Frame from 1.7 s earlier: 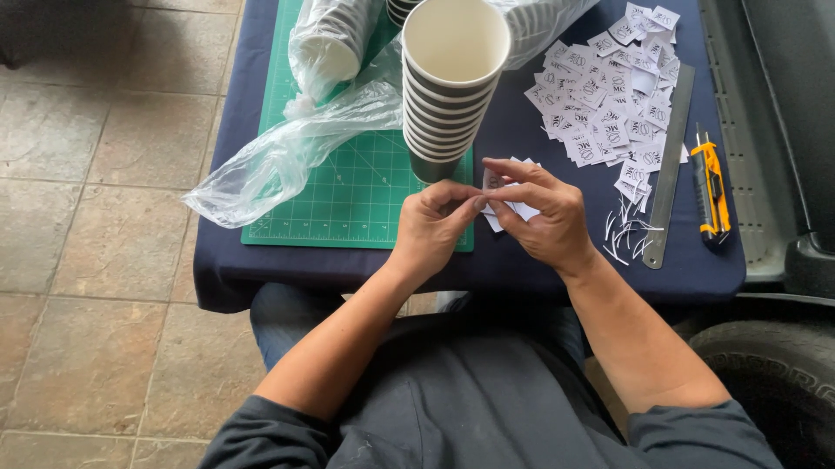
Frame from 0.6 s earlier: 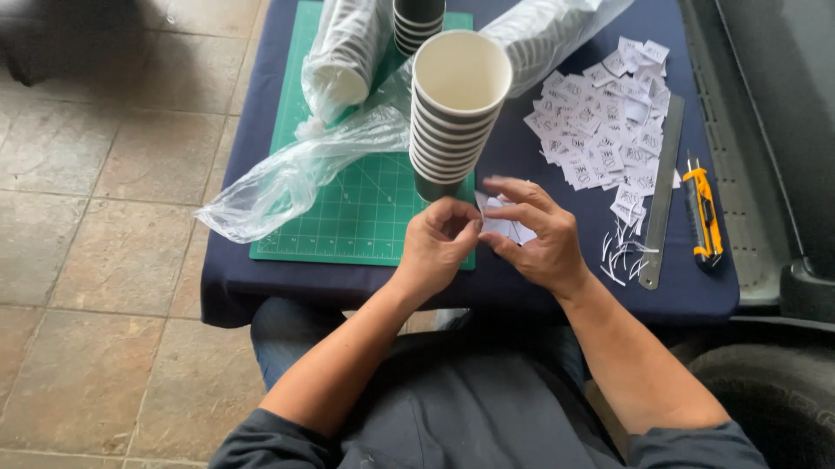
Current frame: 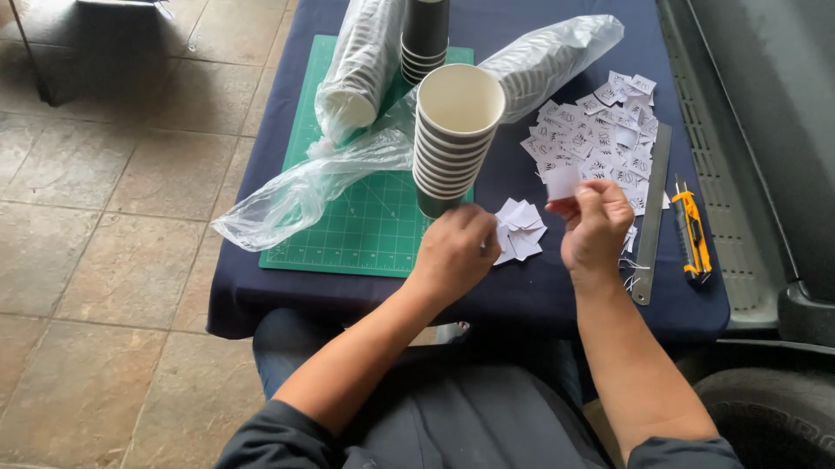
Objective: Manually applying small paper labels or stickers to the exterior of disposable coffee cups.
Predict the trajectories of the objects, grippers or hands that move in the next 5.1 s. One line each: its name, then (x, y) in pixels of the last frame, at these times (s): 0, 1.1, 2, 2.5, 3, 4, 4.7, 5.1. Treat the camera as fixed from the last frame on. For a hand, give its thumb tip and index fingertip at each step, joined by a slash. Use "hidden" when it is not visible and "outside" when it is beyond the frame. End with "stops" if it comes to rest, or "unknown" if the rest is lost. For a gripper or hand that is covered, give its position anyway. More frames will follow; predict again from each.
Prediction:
stack of black paper cups: (453, 141) (453, 141) (425, 118) (420, 108) (423, 127) (430, 133) (452, 142) (491, 149)
black paper cup: (440, 205) (440, 205) (440, 197) (435, 188) (428, 196) (429, 202) (442, 218) (448, 216)
white logo sticker: (562, 182) (505, 214) (548, 151) (549, 135) (486, 191) (437, 200) (454, 216) (443, 198)
left hand: (486, 227)/(490, 229) (452, 231)/(454, 215) (433, 165)/(436, 133) (460, 179)/(440, 147) (422, 164)/(423, 160) (418, 170)/(421, 163) (470, 222)/(442, 178) (467, 222)/(425, 158)
right hand: (581, 187)/(579, 188) (515, 212)/(515, 215) (554, 194)/(561, 169) (491, 213)/(546, 154) (511, 192)/(502, 193) (447, 193)/(452, 199) (464, 182)/(465, 149) (433, 191)/(466, 152)

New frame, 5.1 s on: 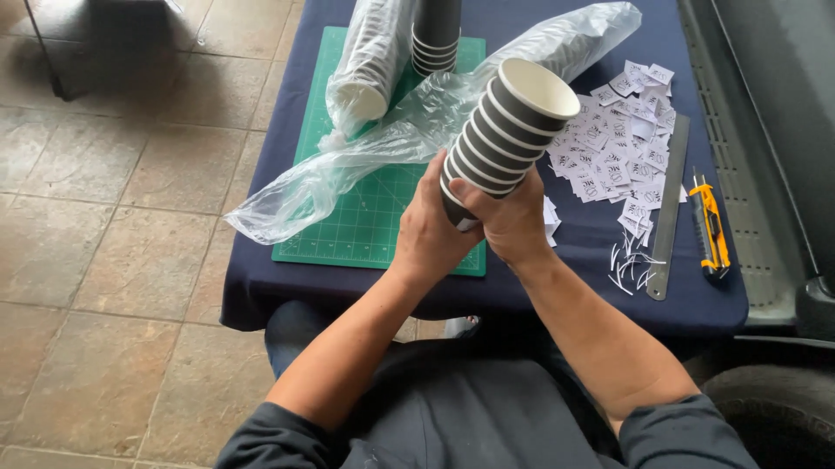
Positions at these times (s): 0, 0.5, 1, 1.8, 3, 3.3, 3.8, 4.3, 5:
stack of black paper cups: (506, 141) (620, 95) (451, 202) (424, 117) stops
black paper cup: (462, 208) (428, 209) (409, 103) (426, 76) (432, 79) stops
black paper cup: hidden (532, 170) (475, 280) (431, 185) (424, 189) stops
white logo sticker: (457, 191) (441, 162) (419, 123) hidden hidden hidden hidden hidden hidden
left hand: (481, 215)/(440, 150) (450, 208)/(414, 163) (395, 98)/(385, 68) (452, 150)/(385, 84) (472, 201)/(476, 206) (478, 209)/(482, 206) (486, 212)/(486, 207) stops
right hand: (447, 183)/(481, 144) (560, 130)/(575, 77) (440, 255)/(440, 195) (606, 178)/(633, 173) (479, 219)/(490, 206) (485, 215)/(487, 205) stops

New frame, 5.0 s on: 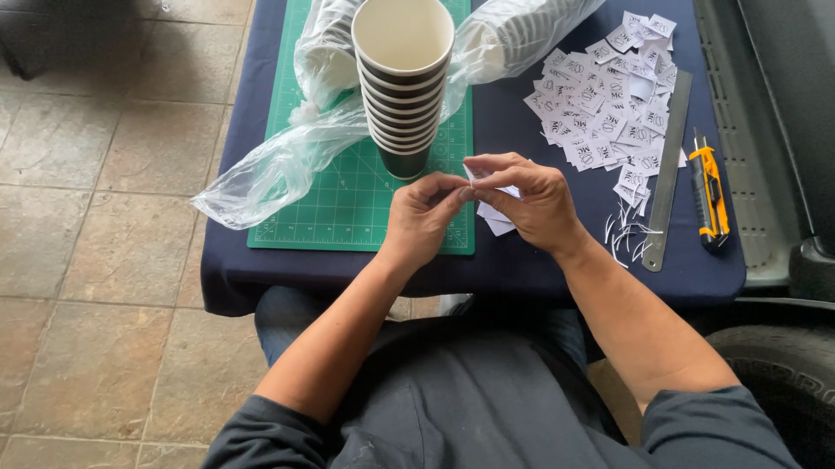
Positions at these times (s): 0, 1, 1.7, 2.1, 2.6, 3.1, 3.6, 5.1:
stack of black paper cups: (403, 87) (403, 87) (403, 87) (403, 87) (404, 89) (413, 84) (424, 93) (427, 123)
black paper cup: (403, 40) (403, 40) (403, 40) (403, 40) (404, 40) (410, 5) outside (417, 26)
black paper cup: (404, 164) (404, 164) (404, 164) (404, 164) (411, 167) (421, 178) (431, 173) (432, 198)
white logo sticker: (471, 175) (474, 179) (513, 135) (506, 163) (528, 120) (529, 115) (527, 119) (461, 196)
left hand: (473, 189)/(473, 181) (474, 194)/(477, 191) (484, 183)/(508, 141) (474, 197)/(500, 164) (406, 157)/(356, 90) (450, 162)/(426, 114) (421, 145)/(431, 109) (415, 147)/(443, 146)
right hand: (470, 197)/(470, 187) (485, 183)/(483, 184) (529, 142)/(528, 144) (508, 156)/(507, 153) (544, 137)/(541, 129) (544, 141)/(545, 124) (546, 140)/(545, 125) (482, 186)/(479, 193)

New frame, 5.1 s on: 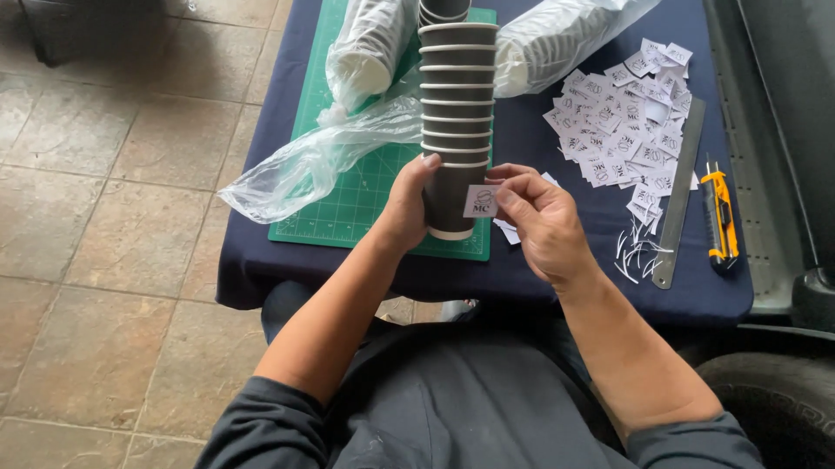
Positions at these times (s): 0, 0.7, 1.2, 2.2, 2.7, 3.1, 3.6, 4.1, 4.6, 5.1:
stack of black paper cups: (457, 128) (450, 130) (454, 132) (464, 144) (486, 153) (518, 157) (538, 155) (655, 91) (464, 214) (450, 107)
black paper cup: (458, 35) (452, 40) (458, 43) (467, 62) (498, 96) (549, 86) (579, 105) (765, 23) (447, 150) hidden
black paper cup: (453, 201) (450, 200) (450, 205) (460, 225) (465, 244) (478, 242) (480, 228) (468, 209) (403, 73) (457, 82)
white logo sticker: (481, 201) (460, 202) (455, 205) (464, 223) hidden hidden hidden hidden (404, 93) hidden
left hand: (442, 150)/(468, 151) (436, 153)/(454, 129) (434, 157)/(454, 130) (483, 201)/(466, 159) (491, 228)/(439, 122) (511, 254)/(475, 126) (503, 241)/(478, 159) (491, 241)/(452, 169) (379, 42)/(375, 26) (483, 132)/(427, 21)
right hand: (502, 192)/(499, 198) (475, 193)/(476, 202) (453, 201)/(498, 167) (468, 186)/(496, 139) (446, 224)/(502, 123) (475, 218)/(519, 126) (475, 205)/(538, 133) (579, 130)/(642, 60) (463, 266)/(463, 192) (436, 174)/(482, 95)

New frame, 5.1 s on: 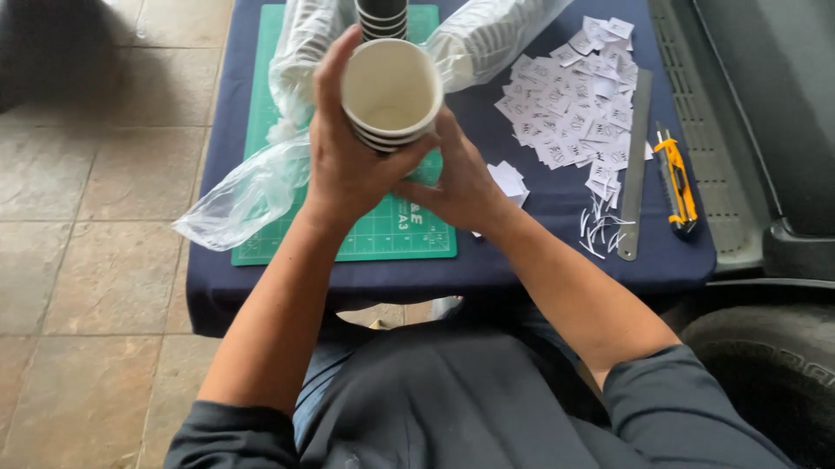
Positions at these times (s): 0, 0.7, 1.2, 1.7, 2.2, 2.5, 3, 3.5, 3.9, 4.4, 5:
stack of black paper cups: (391, 115) (374, 105) stops
black paper cup: (390, 91) (366, 60) stops
white logo sticker: hidden hidden (497, 144) (451, 196) (452, 200) (453, 201) (447, 198) (451, 187) stops
left hand: (427, 135)/(348, 35) (374, 148)/(285, 103) (452, 200)/(452, 191) (433, 196)/(438, 199) (437, 199)/(439, 202) (438, 199)/(440, 202) (432, 194)/(439, 198) (447, 204)/(448, 199) stops
right hand: (391, 182)/(423, 98) (574, 128)/(589, 114) (507, 155)/(510, 120) (459, 201)/(468, 170) (457, 201)/(464, 169) (458, 201)/(465, 182) (438, 217)/(441, 204) (447, 207)/(447, 194) stops

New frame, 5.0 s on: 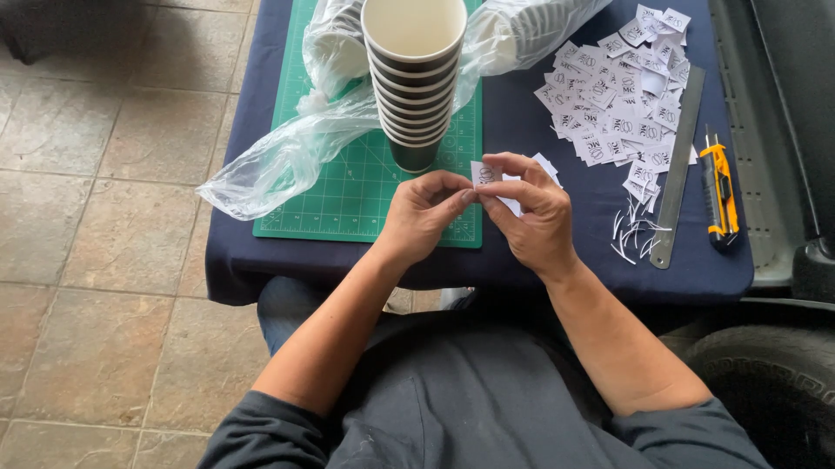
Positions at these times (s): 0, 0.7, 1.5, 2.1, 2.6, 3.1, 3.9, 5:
stack of black paper cups: (414, 81) (414, 81) (414, 81) (414, 81) (414, 81) (421, 71) (466, 81) (441, 106)
black paper cup: (414, 30) (414, 30) (414, 30) (414, 30) (414, 30) (421, 24) outside outside
white logo sticker: (485, 175) (474, 190) (586, 132) (499, 182) (477, 189) (531, 115) (563, 108) (472, 187)
left hand: (476, 192)/(475, 186) (474, 198)/(472, 192) (497, 194)/(507, 197) (491, 202)/(500, 177) (465, 201)/(473, 179) (454, 144)/(396, 97) (489, 180)/(444, 128) (435, 148)/(448, 141)
right hand: (477, 196)/(476, 186) (470, 205)/(477, 189) (607, 148)/(600, 147) (503, 175)/(507, 162) (479, 192)/(483, 188) (518, 172)/(535, 132) (493, 199)/(558, 127) (489, 182)/(487, 191)

